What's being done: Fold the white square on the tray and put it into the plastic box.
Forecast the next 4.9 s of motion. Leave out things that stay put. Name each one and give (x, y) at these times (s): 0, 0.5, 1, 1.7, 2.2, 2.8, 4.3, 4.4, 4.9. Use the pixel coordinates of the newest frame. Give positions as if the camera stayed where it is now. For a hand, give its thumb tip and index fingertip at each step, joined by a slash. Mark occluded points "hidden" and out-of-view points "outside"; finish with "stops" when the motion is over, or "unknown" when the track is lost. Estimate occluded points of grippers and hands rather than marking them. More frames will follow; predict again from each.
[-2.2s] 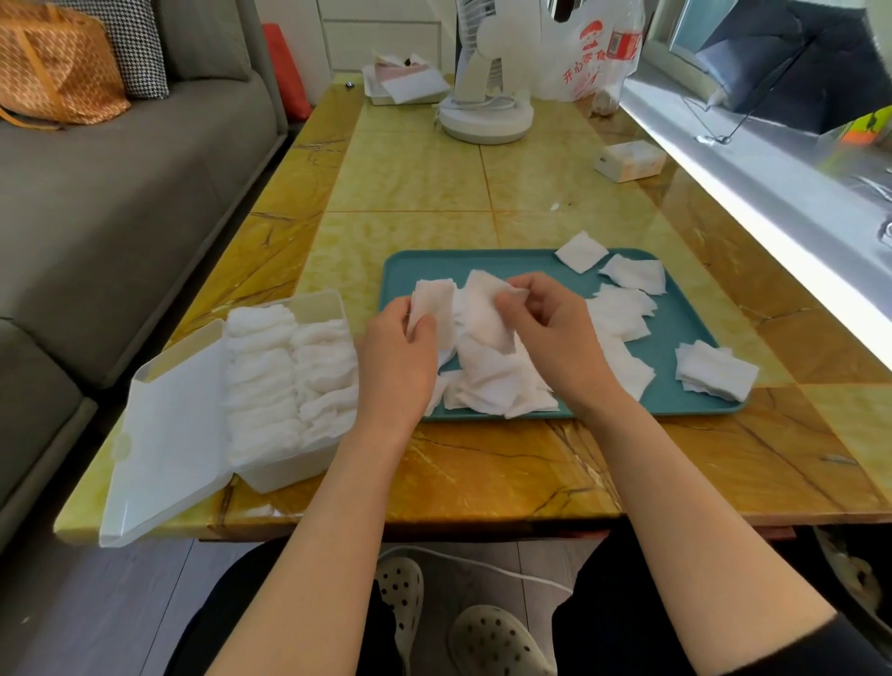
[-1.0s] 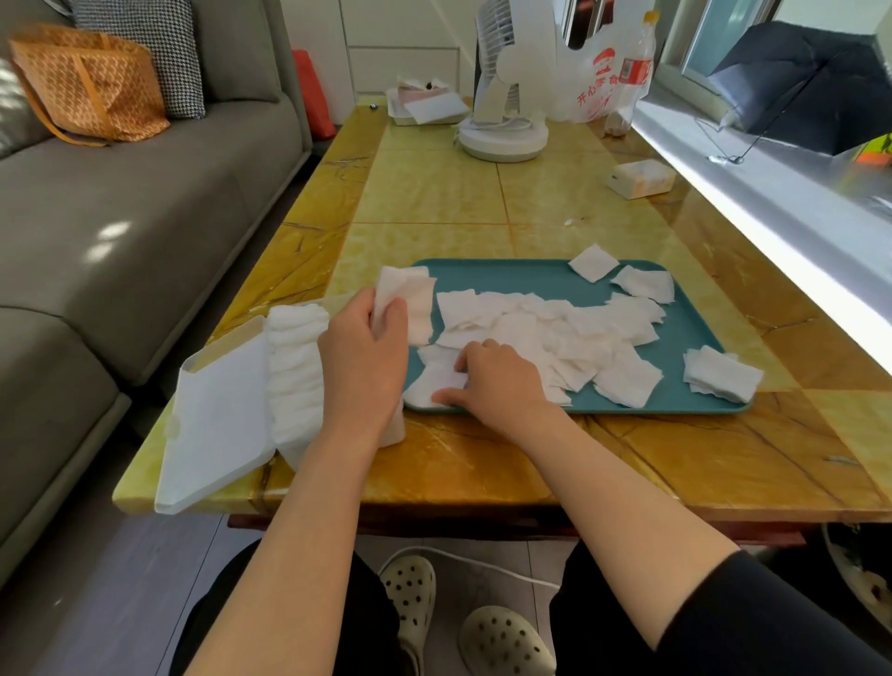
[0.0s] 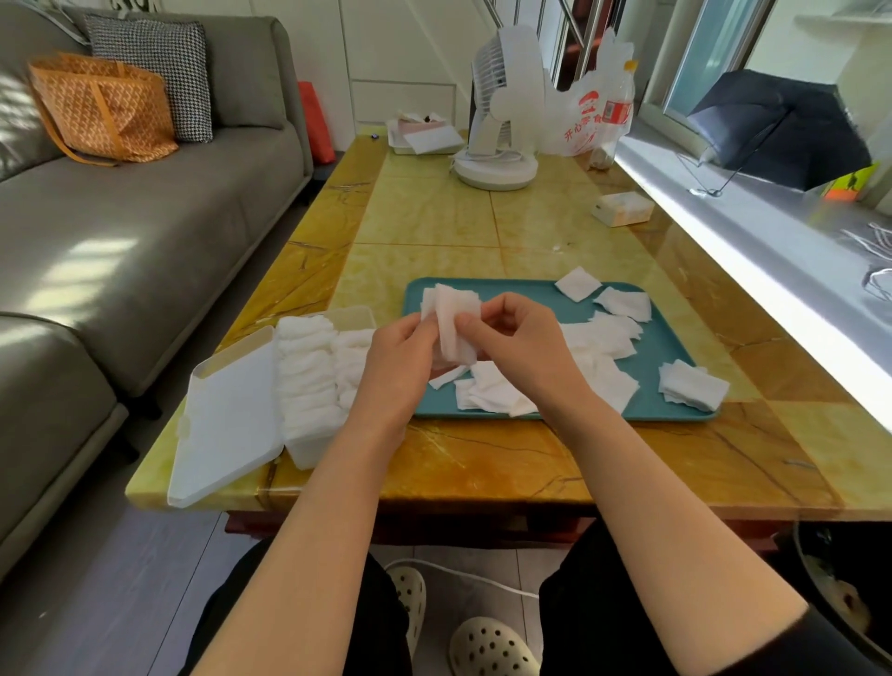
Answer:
stack of white cotton squares: (446, 323) (454, 322) (442, 324) (424, 326) (420, 325) (442, 329) (467, 324) stops
white cotton square: hidden hidden (494, 356) (507, 324) (485, 307) (459, 319) hidden hidden hidden
left hand: (444, 312)/(472, 318) (452, 315)/(464, 316) (438, 322)/(447, 330) (416, 321)/(429, 329) (411, 316)/(423, 326) (419, 305)/(444, 319) (448, 314)/(472, 320) (448, 305)/(476, 317) (466, 334)/(486, 323)
right hand: (457, 317)/(469, 324) (483, 320)/(486, 321) (500, 372)/(497, 330) (519, 315)/(514, 313) (498, 299)/(488, 309) (468, 313)/(459, 320) (502, 288)/(498, 291) (499, 289)/(496, 291) (520, 281)/(499, 293)

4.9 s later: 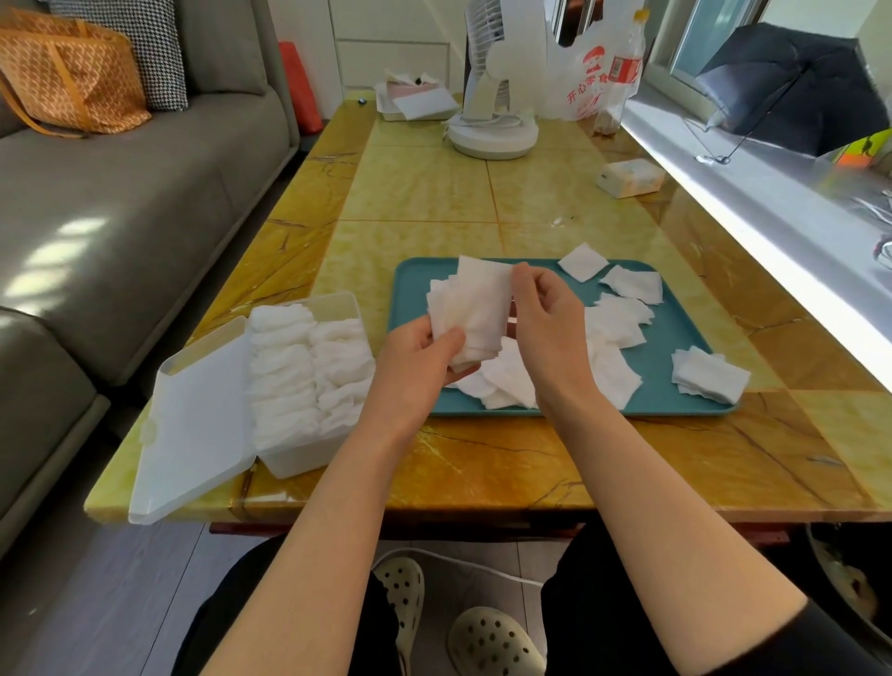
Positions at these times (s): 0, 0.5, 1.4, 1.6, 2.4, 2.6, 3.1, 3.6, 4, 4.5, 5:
stack of white cotton squares: (467, 314) (463, 317) (461, 318) (461, 318) (449, 319) (456, 322) (463, 327) (468, 332) (469, 324) (460, 332) (441, 339)
left hand: (460, 326)/(483, 313) (451, 332)/(470, 321) (451, 316)/(476, 311) (459, 305)/(472, 309) (411, 295)/(440, 319) (419, 296)/(447, 317) (429, 301)/(453, 324) (433, 307)/(456, 332) (426, 303)/(450, 329) (424, 297)/(463, 316) (446, 323)/(458, 323)
right hand: (522, 264)/(498, 278) (503, 283)/(486, 293) (487, 294)/(484, 297) (483, 295)/(484, 296) (506, 276)/(503, 274) (477, 290)/(475, 285) (485, 303)/(473, 295) (488, 300)/(472, 297) (520, 281)/(509, 281) (474, 295)/(476, 294) (449, 304)/(441, 280)

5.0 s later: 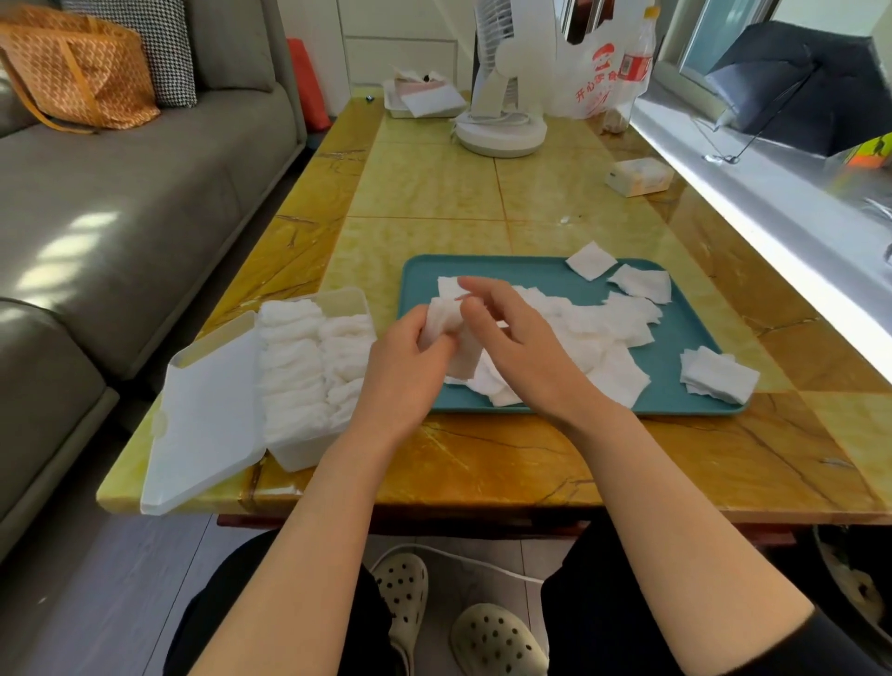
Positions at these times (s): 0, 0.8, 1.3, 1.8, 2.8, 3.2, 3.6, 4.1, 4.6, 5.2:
stack of white cotton squares: (452, 334) (332, 271) (341, 316) (342, 320) stops
stack of white cotton squares: hidden hidden hidden hidden (500, 367) (513, 365) (494, 333) (471, 332) (484, 320) (505, 298)
left hand: (456, 319)/(467, 319) (334, 318)/(349, 317) (329, 319)/(344, 324) (328, 321)/(344, 325) (424, 392)/(445, 376) (476, 390)/(466, 387) (478, 307)/(498, 326) (448, 324)/(463, 308) (447, 313)/(469, 308) (477, 304)/(493, 300)
right hand: (459, 300)/(452, 277) (352, 276)/(353, 264) (352, 304)/(358, 313) (353, 313)/(351, 328) (490, 377)/(490, 332) (523, 343)/(519, 342) (491, 328)/(485, 326) (477, 341)/(490, 306) (512, 307)/(505, 304) (504, 302)/(512, 294)

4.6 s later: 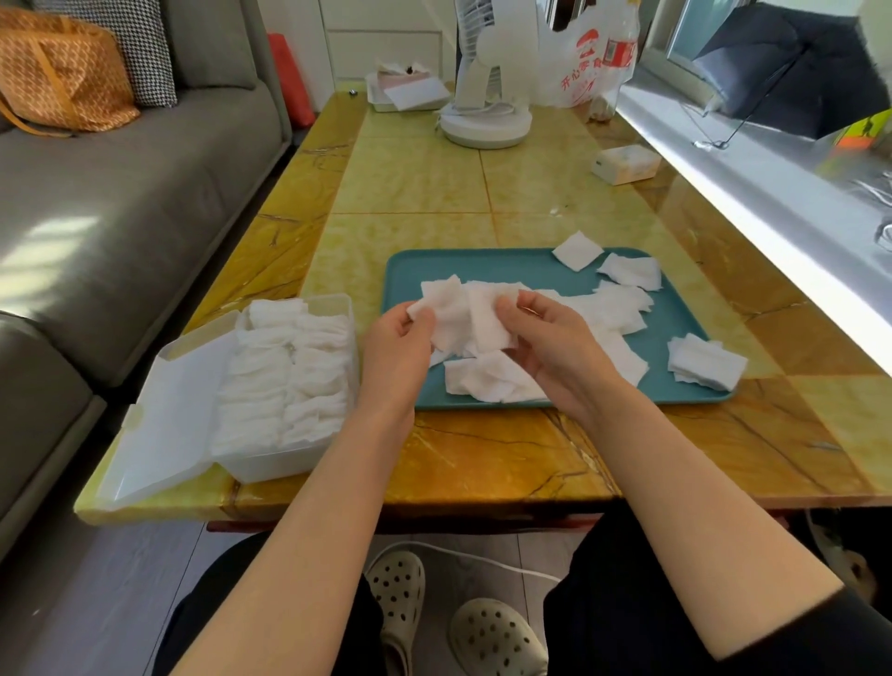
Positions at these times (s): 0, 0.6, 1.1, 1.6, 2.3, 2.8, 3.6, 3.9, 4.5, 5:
stack of white cotton squares: (464, 315) (486, 292) (479, 305) (501, 301) (550, 285) (554, 295) (481, 322) (436, 327) (443, 316) (470, 357)
white cotton square: hidden hidden hidden hidden hidden hidden hidden hidden (528, 326) (475, 356)
left hand: (427, 309)/(449, 303) (457, 298)/(474, 294) (459, 298)/(465, 297) (460, 302)/(463, 300) (545, 294)/(581, 280) (508, 284)/(567, 292) (475, 317)/(486, 313) (428, 308)/(436, 295) (437, 305)/(445, 316) (451, 352)/(454, 364)
right hand: (493, 301)/(485, 297) (484, 296)/(493, 288) (507, 285)/(482, 297) (574, 274)/(561, 275) (595, 245)/(584, 246) (599, 260)/(595, 262) (479, 294)/(496, 267) (494, 315)/(492, 301) (544, 295)/(539, 319) (466, 328)/(474, 328)

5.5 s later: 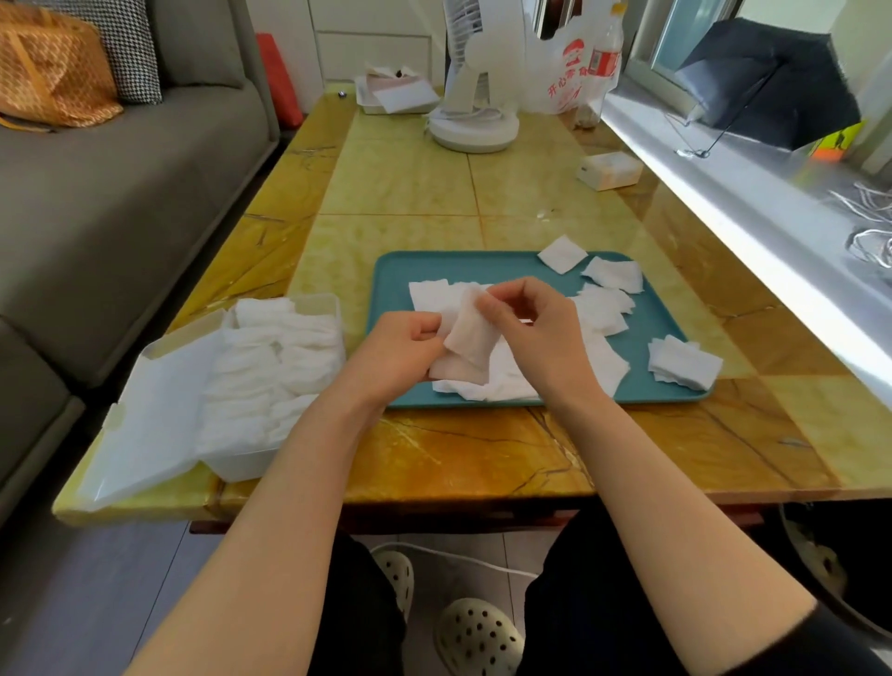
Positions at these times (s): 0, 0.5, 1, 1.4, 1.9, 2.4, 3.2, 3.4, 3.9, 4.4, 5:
stack of white cotton squares: (459, 355) (468, 354) (466, 343) (403, 312) (404, 319) (405, 320) (440, 323) (448, 327) (406, 314) (383, 308) (449, 332)
white cotton square: (472, 332) (474, 351) hidden hidden hidden hidden hidden hidden hidden hidden hidden
white cotton square: hidden hidden hidden (475, 363) (475, 365) (483, 364) (452, 318) (452, 326) hidden hidden hidden
white cotton square: hidden hidden hidden (450, 374) (450, 374) (450, 374) (450, 374) (450, 374) (449, 370) (441, 341) (450, 333)
left hand: (458, 337)/(467, 346) (452, 347)/(473, 350) (469, 332)/(477, 336) (400, 305)/(405, 304) (400, 309)/(407, 311) (401, 312)/(404, 314) (441, 309)/(457, 312) (438, 300)/(451, 335) (400, 306)/(401, 324) (373, 298)/(380, 303) (444, 299)/(456, 320)
right hand: (479, 296)/(481, 298) (464, 327)/(469, 325) (470, 309)/(469, 306) (448, 388)/(461, 350) (472, 350)/(449, 338) (468, 320)/(465, 340) (450, 314)/(458, 317) (445, 320)/(459, 325) (444, 366)/(445, 345) (451, 319)/(448, 327) (467, 301)/(458, 314)

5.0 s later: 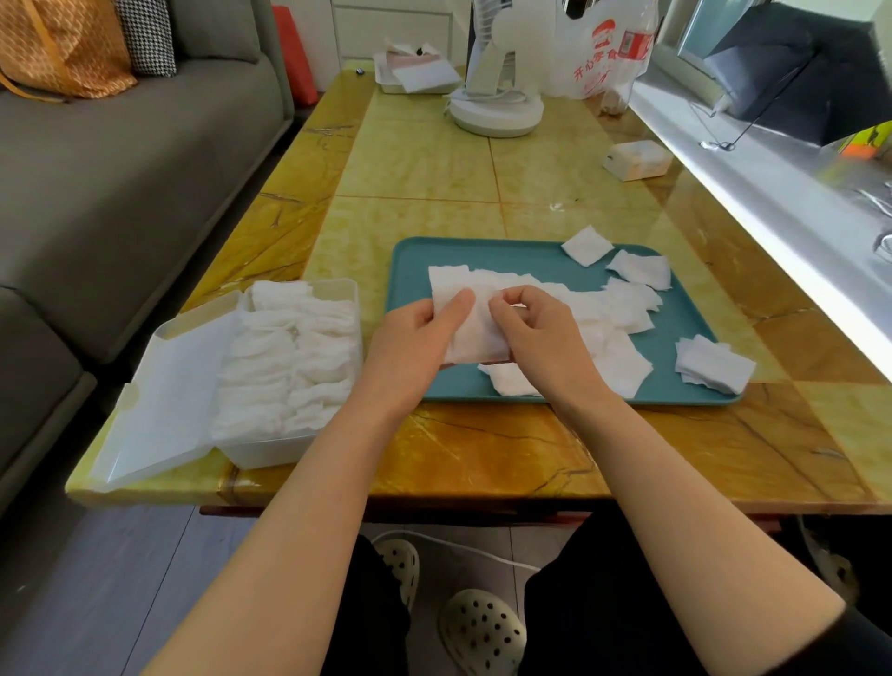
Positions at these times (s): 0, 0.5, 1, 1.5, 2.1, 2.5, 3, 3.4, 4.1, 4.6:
stack of white cotton squares: (472, 325) (468, 320) (430, 323) (389, 249) (321, 256) (319, 276) (339, 295) hidden hidden (329, 300)
left hand: (470, 290)/(482, 312) (464, 300)/(478, 299) (419, 309)/(432, 315) (296, 285)/(314, 259) (311, 313)/(320, 296) (303, 311)/(328, 298) (310, 309)/(330, 290) (304, 312)/(321, 308) (347, 295)/(351, 274) (360, 338)/(381, 313)
right hand: (492, 293)/(482, 305) (472, 299)/(479, 315) (446, 283)/(430, 286) (396, 256)/(405, 257) (336, 261)/(333, 253) (330, 276)/(330, 270) (328, 305)/(332, 292) (318, 305)/(334, 314) (435, 304)/(420, 287) (418, 355)/(433, 335)

